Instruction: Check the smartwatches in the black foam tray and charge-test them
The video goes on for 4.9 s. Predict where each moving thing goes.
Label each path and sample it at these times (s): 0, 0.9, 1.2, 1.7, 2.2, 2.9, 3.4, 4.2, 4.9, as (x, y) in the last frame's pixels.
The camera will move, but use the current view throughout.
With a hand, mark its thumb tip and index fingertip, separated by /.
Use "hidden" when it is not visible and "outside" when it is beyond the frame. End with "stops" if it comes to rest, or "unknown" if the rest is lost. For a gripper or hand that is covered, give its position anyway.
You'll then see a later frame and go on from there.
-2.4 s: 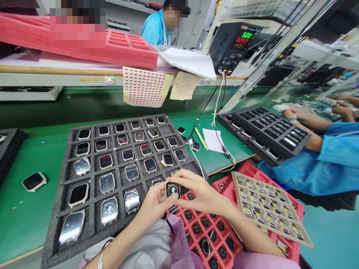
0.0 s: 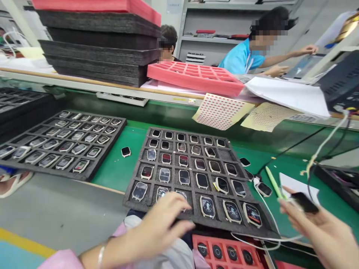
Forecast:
silver smartwatch: (139, 191) (149, 189) (153, 188) (155, 188) (160, 190) stops
silver smartwatch: (162, 194) (162, 195) (164, 196) (174, 184) (178, 188) (178, 192) stops
black charging pad with white cable: (303, 203) (265, 191) stops
right hand: (281, 200)/(275, 189) (158, 203)/(165, 193) (162, 203)/(160, 184) (177, 183)/(172, 171) (182, 188)/(175, 176) (182, 193)/(175, 181) stops

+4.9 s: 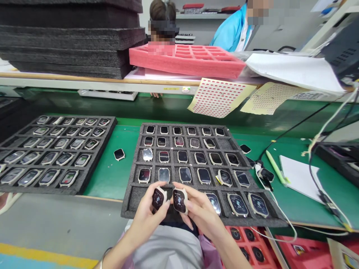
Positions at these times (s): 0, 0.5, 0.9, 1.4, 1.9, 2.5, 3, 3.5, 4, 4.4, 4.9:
silver smartwatch: (159, 198) (157, 197) (155, 197) (154, 198) (138, 196) (135, 198) (134, 201) stops
silver smartwatch: (179, 200) (180, 197) (179, 196) (177, 197) (162, 202) stops
silver smartwatch: hidden hidden hidden hidden (180, 198) (180, 198) (187, 199) (184, 211) (198, 204) (192, 205) (188, 207)
left hand: (167, 201)/(165, 183) (167, 200)/(162, 180) (155, 196)/(159, 181) (154, 200)/(157, 181) (143, 193)/(147, 180) (141, 204)/(139, 181) (184, 201)/(186, 197) (187, 214)/(191, 203) (194, 191)/(198, 197) (204, 210)/(198, 194) (195, 211)/(194, 192)
right hand: (184, 199)/(174, 183) (185, 195)/(174, 180) (183, 195)/(175, 177) (174, 205)/(175, 176) (177, 201)/(172, 182) (209, 202)/(205, 192) (212, 203)/(210, 204) (213, 201)/(209, 201) (225, 203)/(214, 181) (224, 205)/(213, 185) (221, 207)/(210, 187)

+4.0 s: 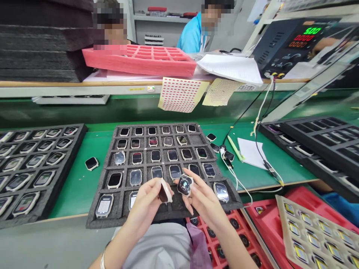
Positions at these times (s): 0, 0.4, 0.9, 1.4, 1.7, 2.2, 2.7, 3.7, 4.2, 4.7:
silver smartwatch: (165, 191) (164, 194) (163, 197) (163, 199) (163, 200) (162, 201) (164, 202) (166, 198) (164, 198) (159, 197)
silver smartwatch: (185, 185) (185, 187) (183, 190) (183, 196) (182, 197) (183, 199) (183, 199) (184, 198) (184, 200) (178, 198)
left hand: (163, 181)/(168, 186) (175, 196)/(172, 183) (170, 199)/(169, 182) (169, 202)/(169, 186) (169, 203)/(170, 188) (169, 205)/(170, 190) (170, 205)/(171, 191) (165, 195)/(167, 183) (163, 198)/(164, 182) (159, 195)/(160, 180)
right hand: (191, 185)/(184, 168) (190, 186)/(183, 172) (188, 190)/(180, 174) (186, 197)/(178, 182) (186, 198)/(178, 184) (186, 199)/(178, 185) (185, 199)/(177, 186) (192, 195)/(181, 178) (186, 196)/(180, 179) (181, 207)/(174, 180)

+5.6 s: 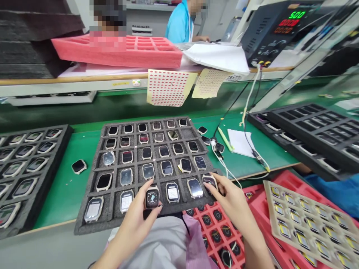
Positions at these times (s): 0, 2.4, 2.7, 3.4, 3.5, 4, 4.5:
silver smartwatch: (209, 183) (192, 195) (194, 198) (188, 191) (187, 190) (187, 189) (213, 179)
silver smartwatch: (152, 198) hidden (156, 207) (161, 196) (161, 196) (162, 194) (161, 192)
right hand: (208, 182)/(209, 176) (197, 196)/(185, 180) (198, 198)/(187, 181) (191, 187)/(182, 170) (190, 187)/(181, 168) (186, 188)/(181, 171) (210, 184)/(207, 170)

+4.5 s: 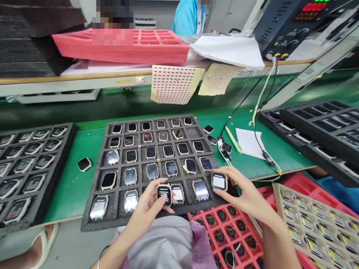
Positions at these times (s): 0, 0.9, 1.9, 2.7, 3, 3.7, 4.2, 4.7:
silver smartwatch: (164, 194) (162, 198) (154, 195) stops
silver smartwatch: (200, 190) (199, 193) (185, 179) (164, 192) (160, 193) (158, 199) stops
silver smartwatch: (108, 180) (108, 180) (107, 179) (135, 193) (137, 195) (136, 204) (133, 200) (132, 199)
left hand: (165, 194)/(167, 179) (166, 206)/(163, 180) (109, 175)/(115, 174) (144, 195)/(140, 177) (144, 197)/(142, 179) (143, 206)/(144, 187) (142, 199)/(140, 184) (140, 199)/(137, 183)
right hand: (216, 187)/(212, 172) (195, 189)/(192, 179) (192, 173)/(183, 162) (173, 186)/(162, 173) (171, 188)/(162, 174) (170, 194)/(160, 179) (171, 191)/(161, 178) (171, 191)/(162, 176)

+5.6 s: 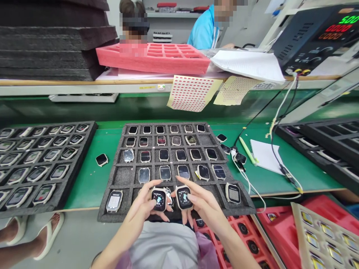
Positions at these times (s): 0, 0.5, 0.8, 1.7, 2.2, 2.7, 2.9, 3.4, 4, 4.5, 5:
silver smartwatch: (184, 197) (184, 199) (189, 202) (200, 199) (206, 198) stops
silver smartwatch: (159, 200) (160, 200) (158, 198) (149, 197) (121, 171) stops
silver smartwatch: (165, 173) (165, 173) (165, 173) (165, 173) (160, 172) (165, 159) (167, 160) (165, 163) (169, 166) (174, 177) (171, 187)
silver smartwatch with loose yellow battery: (144, 175) (144, 175) (144, 175) (144, 175) (144, 175) (146, 172) (149, 171) (149, 164) (147, 165) (148, 173) (149, 179)
left hand: (156, 197)/(161, 181) (158, 199)/(164, 185) (159, 200)/(161, 184) (152, 196)/(154, 183) (127, 176)/(124, 165) (149, 172)/(147, 171) (154, 172)/(152, 171) (153, 159)/(155, 154) (154, 164)/(154, 154) (150, 171)/(160, 170) (144, 180)/(152, 169)
right hand: (187, 193)/(177, 176) (181, 197)/(176, 177) (188, 215)/(185, 180) (180, 184)/(172, 178) (159, 179)/(159, 166) (160, 162)/(162, 159) (165, 159)/(162, 150) (167, 164)/(160, 154) (165, 167)/(164, 160) (157, 183)/(157, 177) (153, 191)/(157, 189)

